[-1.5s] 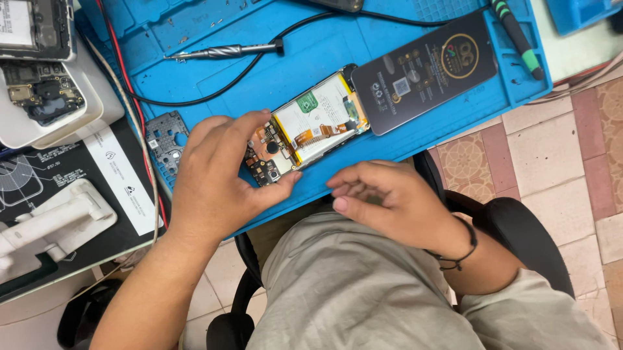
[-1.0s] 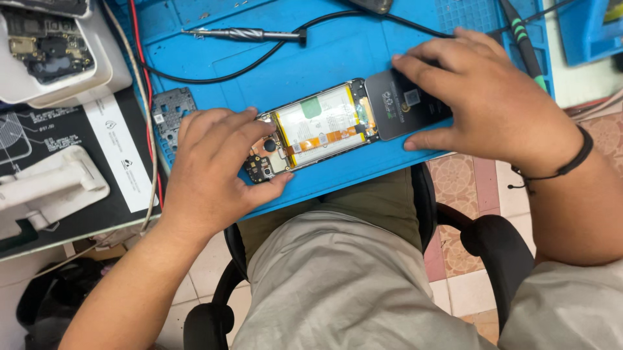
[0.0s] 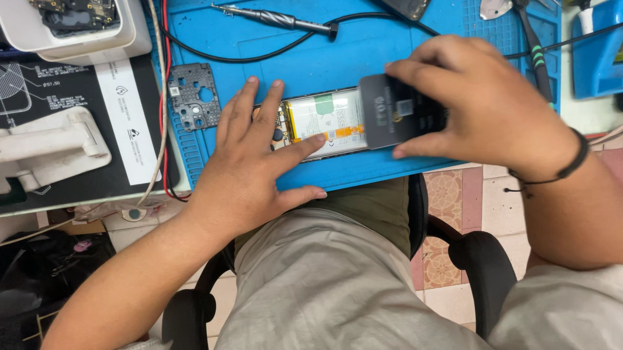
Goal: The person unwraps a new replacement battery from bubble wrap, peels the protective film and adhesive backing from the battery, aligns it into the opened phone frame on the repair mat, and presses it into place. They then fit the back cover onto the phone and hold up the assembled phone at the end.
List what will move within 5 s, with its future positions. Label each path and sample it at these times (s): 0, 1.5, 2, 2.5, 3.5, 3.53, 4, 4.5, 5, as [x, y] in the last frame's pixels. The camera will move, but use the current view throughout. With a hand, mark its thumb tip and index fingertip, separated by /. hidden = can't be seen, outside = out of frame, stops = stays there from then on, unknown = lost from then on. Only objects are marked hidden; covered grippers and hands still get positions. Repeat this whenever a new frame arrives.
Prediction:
opened phone frame with exposed battery: [315, 124] [306, 131] [300, 137] [304, 138] [299, 134] [299, 134] [299, 134] [299, 134] [322, 114]
black replacement screen with realme-printed film: [433, 102] [395, 115] [391, 126] [394, 127] [392, 113] [392, 113] [392, 113] [398, 115] [427, 107]
left hand: [320, 198]/[322, 143] [279, 175]/[233, 100] [274, 186]/[233, 147] [280, 189]/[246, 141] [285, 237]/[277, 217] [284, 235]/[275, 215] [285, 232]/[276, 212] [285, 227]/[274, 210] [284, 226]/[273, 209]
right hand: [406, 156]/[394, 72] [409, 161]/[406, 65] [412, 169]/[403, 80] [411, 169]/[403, 83] [326, 168]/[340, 147] [326, 165]/[339, 141] [341, 181]/[324, 115] [366, 160]/[332, 84] [383, 130]/[346, 84]

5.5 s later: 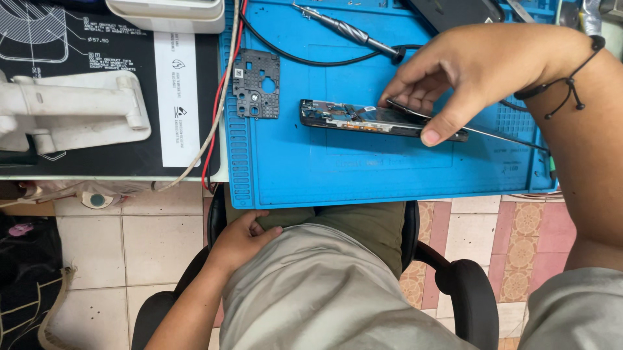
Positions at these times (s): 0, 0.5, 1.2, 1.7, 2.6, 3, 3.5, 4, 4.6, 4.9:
opened phone frame with exposed battery: [378, 121] [370, 129] [358, 137] stops
black replacement screen with realme-printed film: [465, 128] [458, 128] [444, 136] [439, 135] stops
left hand: [279, 232]/[266, 215] [279, 232]/[267, 216] [277, 228]/[264, 215] [267, 221]/[248, 200] [294, 206]/[281, 186] [295, 215]/[281, 195] [299, 200]/[287, 183] [309, 186]/[295, 166] stops
right hand: [429, 141]/[387, 103] [425, 159]/[391, 94] [398, 179]/[390, 85] [352, 238]/[351, 214] [322, 225]/[319, 211] [347, 208]/[355, 189] [350, 197]/[353, 184] [348, 204]/[337, 191] stops

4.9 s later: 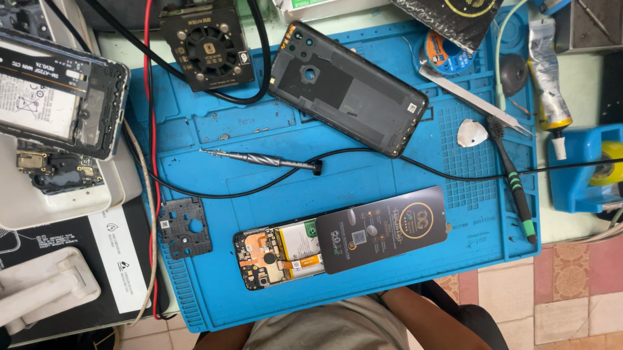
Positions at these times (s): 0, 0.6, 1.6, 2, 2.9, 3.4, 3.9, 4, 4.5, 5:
black replacement screen with realme-printed film: [382, 229] [382, 229] [382, 229] [382, 229] [382, 229] [382, 229] [382, 229] [379, 226] [392, 233] [403, 250]
left hand: [296, 241]/[281, 218] [297, 240]/[282, 217] [292, 260]/[273, 229] [281, 266]/[262, 238] [277, 257]/[257, 243] [275, 256]/[254, 240] stops
right hand: [343, 255]/[330, 239] [343, 252]/[329, 237] [340, 245]/[344, 228] [332, 247]/[345, 218] [333, 251]/[348, 225] outside/[384, 315] [428, 251]/[417, 164] [430, 247]/[418, 164] [445, 256]/[448, 177] [461, 277]/[459, 192]

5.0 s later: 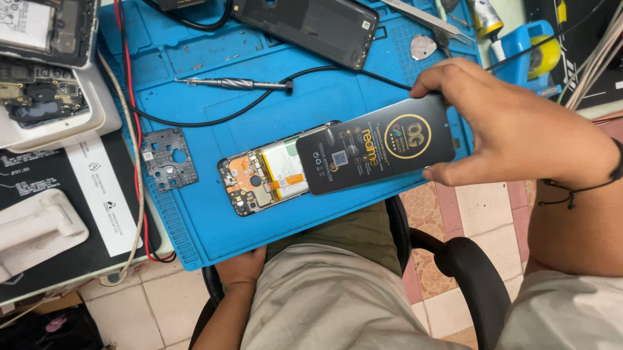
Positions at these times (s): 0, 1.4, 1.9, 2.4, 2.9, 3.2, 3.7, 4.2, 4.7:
black replacement screen with realme-printed film: [376, 144] [366, 147] [370, 144] [363, 144] [351, 144] stops
left hand: [266, 230]/[243, 219] [270, 228]/[243, 220] [269, 228]/[243, 221] [267, 230]/[243, 219] [259, 228]/[236, 217] [259, 225]/[237, 213] [273, 213]/[235, 196] [286, 207]/[266, 192] [288, 216]/[269, 204]
right hand: [433, 175]/[418, 94] [445, 184]/[428, 38] [441, 178]/[428, 49] [422, 164]/[403, 93] [402, 166]/[392, 96] [410, 224]/[412, 203] [372, 227]/[365, 225] [357, 213]/[353, 184] [354, 229]/[354, 198]

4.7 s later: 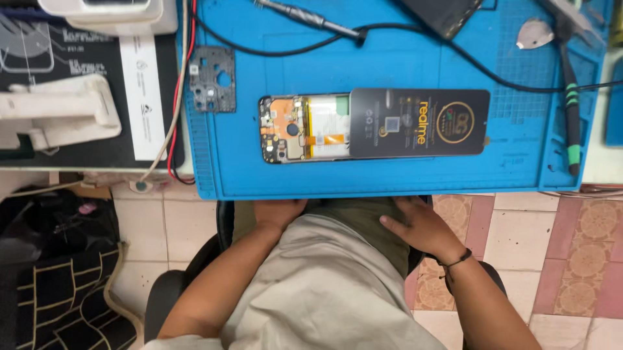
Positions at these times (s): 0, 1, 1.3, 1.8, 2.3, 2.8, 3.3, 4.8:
left hand: [314, 184]/[299, 166] [251, 189]/[228, 196] [258, 163]/[235, 171] [277, 171]/[248, 175] [283, 170]/[253, 173] [287, 167]/[257, 171] [290, 168]/[259, 171] [292, 165]/[262, 168]
right hand: [376, 218]/[386, 188] [520, 162]/[515, 191] [546, 143]/[515, 163] [547, 145]/[505, 150] [540, 149]/[499, 150] [531, 143]/[498, 146] stops

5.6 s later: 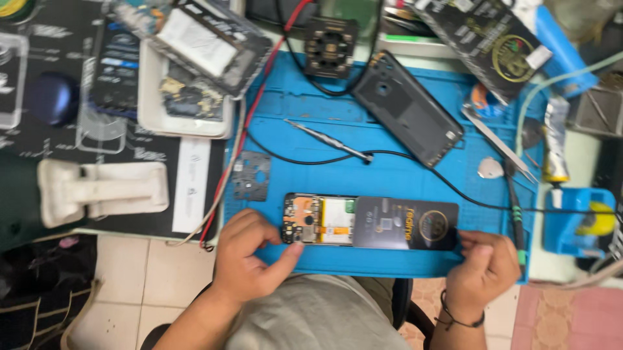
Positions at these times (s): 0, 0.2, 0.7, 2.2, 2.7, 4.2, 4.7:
left hand: [296, 245]/[273, 245] [291, 244]/[269, 244] [282, 243]/[261, 243] [302, 240]/[278, 244] [301, 240]/[278, 244] unknown
right hand: [484, 239]/[465, 237] [478, 240]/[463, 234] [471, 243]/[457, 236] [487, 239]/[467, 232] [489, 237]/[470, 233] [502, 240]/[484, 249] [490, 235]/[470, 242]

